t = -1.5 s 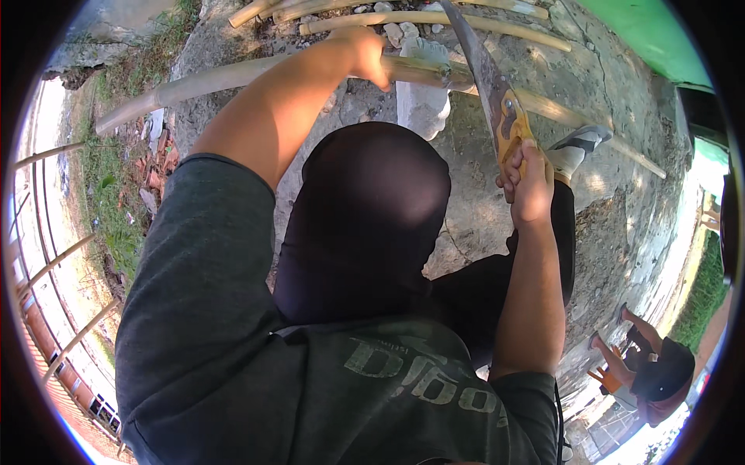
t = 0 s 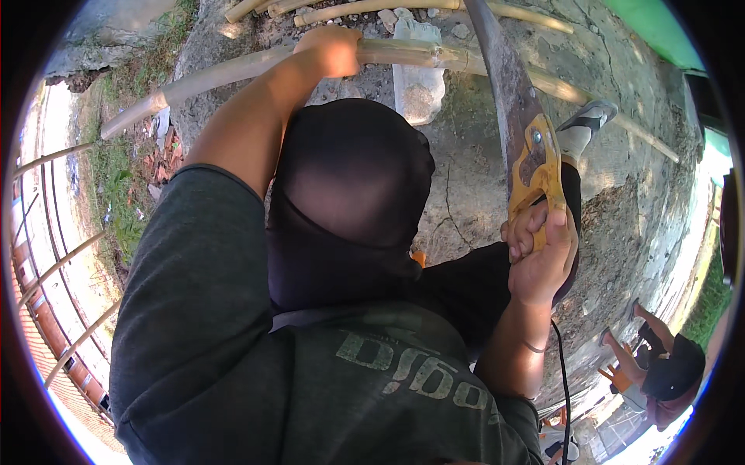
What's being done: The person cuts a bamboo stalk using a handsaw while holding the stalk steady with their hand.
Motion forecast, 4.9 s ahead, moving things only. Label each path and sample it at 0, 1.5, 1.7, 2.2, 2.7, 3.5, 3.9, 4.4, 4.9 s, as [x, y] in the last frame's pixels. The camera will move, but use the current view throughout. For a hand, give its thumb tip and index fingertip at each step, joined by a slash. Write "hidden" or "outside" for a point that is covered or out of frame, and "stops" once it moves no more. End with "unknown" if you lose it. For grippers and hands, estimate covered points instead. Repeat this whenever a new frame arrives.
handsaw with yellow handle: [518, 105] [515, 142] [491, 93] [502, 94] [494, 97] [499, 97] [502, 92] [501, 83] [527, 105]
right hand: [567, 205]/[537, 225] [533, 213]/[512, 231] [500, 167]/[480, 182] [509, 161]/[496, 177] [516, 158]/[496, 170] [535, 172]/[519, 197] [570, 161]/[553, 183] [562, 99]/[550, 140] [590, 147]/[569, 172]

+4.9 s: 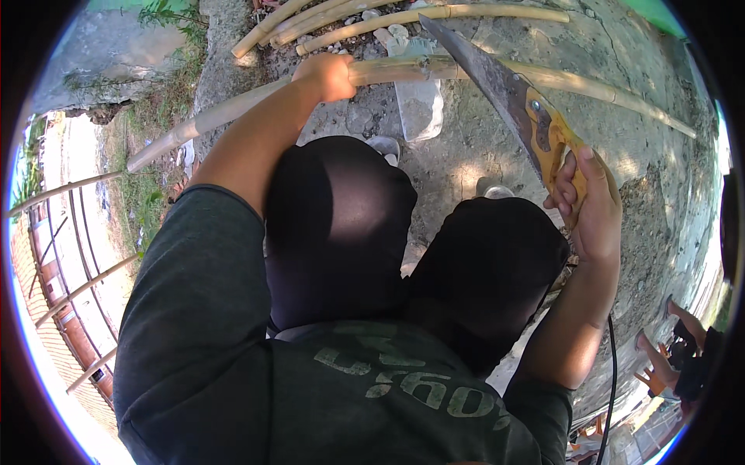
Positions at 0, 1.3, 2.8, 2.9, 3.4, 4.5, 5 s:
handsaw with yellow handle: [514, 105] [565, 135] [489, 132] [497, 125] [481, 80] [480, 106] [494, 118]
left hand: [347, 87]/[345, 70] [350, 79]/[358, 68] [346, 87]/[346, 70] [347, 86]/[347, 68] [349, 85]/[350, 68] [410, 80]/[375, 64] [412, 78]/[378, 60]
right hand: [587, 138]/[568, 169] [613, 353]/[563, 334] [532, 205]/[509, 225] [537, 193]/[511, 211] [517, 133]/[510, 163] [517, 164]/[507, 193] [532, 174]/[518, 204]

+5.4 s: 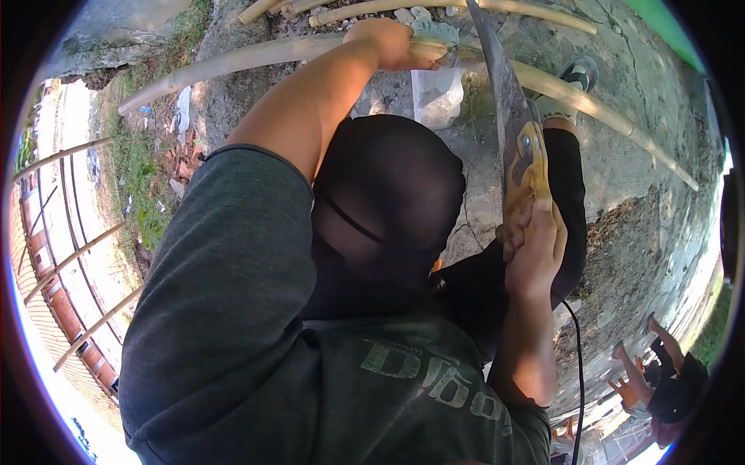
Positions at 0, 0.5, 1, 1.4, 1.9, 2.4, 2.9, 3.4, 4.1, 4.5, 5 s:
handsaw with yellow handle: [513, 110] [498, 66] [499, 70] [503, 80] [495, 93] [515, 85] [514, 117] [510, 124] [507, 117] stops
long bamboo stalk: [438, 49] [436, 57] [440, 55] [436, 59] [433, 56] [422, 63] [423, 58] [416, 57] [417, 53] stops
left hand: [429, 66]/[402, 44] [429, 73]/[397, 49] [435, 75]/[402, 48] [385, 72]/[376, 49] [367, 72]/[359, 50] [368, 87]/[355, 69] [371, 79]/[361, 53] [361, 80]/[359, 59] [362, 74]/[359, 56] [364, 75]/[361, 53] [365, 74]/[363, 51]
right hand: [550, 174]/[532, 200] [530, 118]/[521, 146] [535, 128]/[524, 155] [531, 141]/[519, 164] [504, 166]/[499, 180] [556, 157]/[536, 179] [552, 207]/[528, 224] [539, 208]/[524, 209] [533, 197]/[526, 199] [545, 186]/[530, 201] [543, 183]/[536, 166]

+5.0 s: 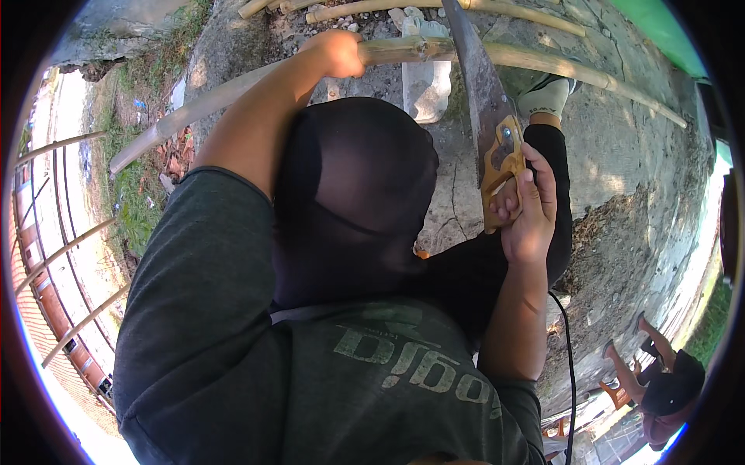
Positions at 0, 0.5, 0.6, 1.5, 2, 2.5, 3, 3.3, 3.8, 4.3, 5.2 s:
handsaw with yellow handle: [489, 105] [494, 108] [493, 123] [496, 122] [492, 119] [484, 116] [487, 118] [479, 80] [483, 93] [474, 86] [491, 120]
right hand: [527, 166]/[519, 150] [541, 165]/[516, 184] [540, 184]/[515, 204] [542, 206]/[516, 217] [540, 193]/[515, 208] [526, 186]/[503, 204] [527, 184]/[503, 205] [509, 134]/[493, 157] [510, 147]/[492, 171] [510, 137]/[495, 158] [532, 188]/[514, 207]

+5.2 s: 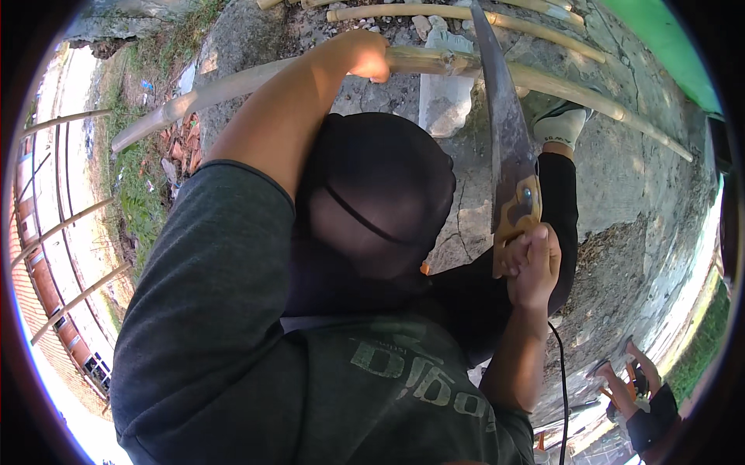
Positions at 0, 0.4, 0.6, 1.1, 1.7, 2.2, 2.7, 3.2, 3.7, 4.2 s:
handsaw with yellow handle: [513, 149] [502, 91] [514, 146] [512, 124] [509, 84] [506, 84] [495, 82] [502, 85] [504, 111] [565, 96]
left hand: [373, 74]/[380, 55] [372, 75]/[382, 56] [370, 74]/[379, 55] [373, 71]/[383, 61] [393, 63]/[396, 44] [394, 65]/[375, 55] [387, 65]/[391, 50] [388, 65]/[392, 50] [391, 70]/[392, 56] [392, 71]/[389, 51]
right hand: [545, 222]/[525, 239] [533, 146]/[518, 167] [551, 216]/[530, 232] [538, 178]/[519, 195] [540, 133]/[525, 155] [531, 127]/[516, 150] [522, 124]/[506, 148] [534, 137]/[518, 137] [509, 166]/[512, 169] [601, 180]/[589, 180]

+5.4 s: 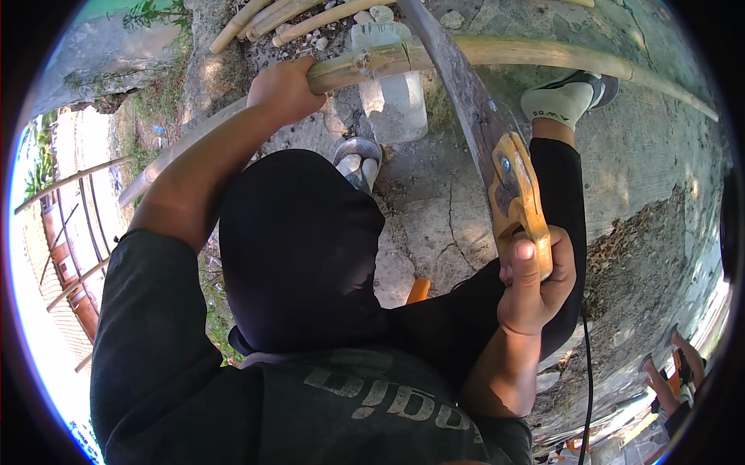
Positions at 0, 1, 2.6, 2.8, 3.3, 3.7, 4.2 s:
handsaw with yellow handle: [483, 126] [458, 131] [464, 142] [462, 142] [458, 138] [466, 133] [468, 127]
long bamboo stalk: [363, 64] [368, 65] [379, 60] stops
left hand: [318, 91]/[313, 70] [322, 88]/[315, 70] [360, 88]/[329, 71] [360, 87]/[328, 66] [357, 86]/[324, 66] [360, 85]/[326, 64] [317, 90]/[296, 48]
right hand: [519, 243]/[521, 245] [491, 248]/[493, 256] [480, 248]/[482, 254] [477, 244]/[478, 252] [475, 244]/[479, 249] [491, 248]/[490, 249] [498, 235]/[493, 239]

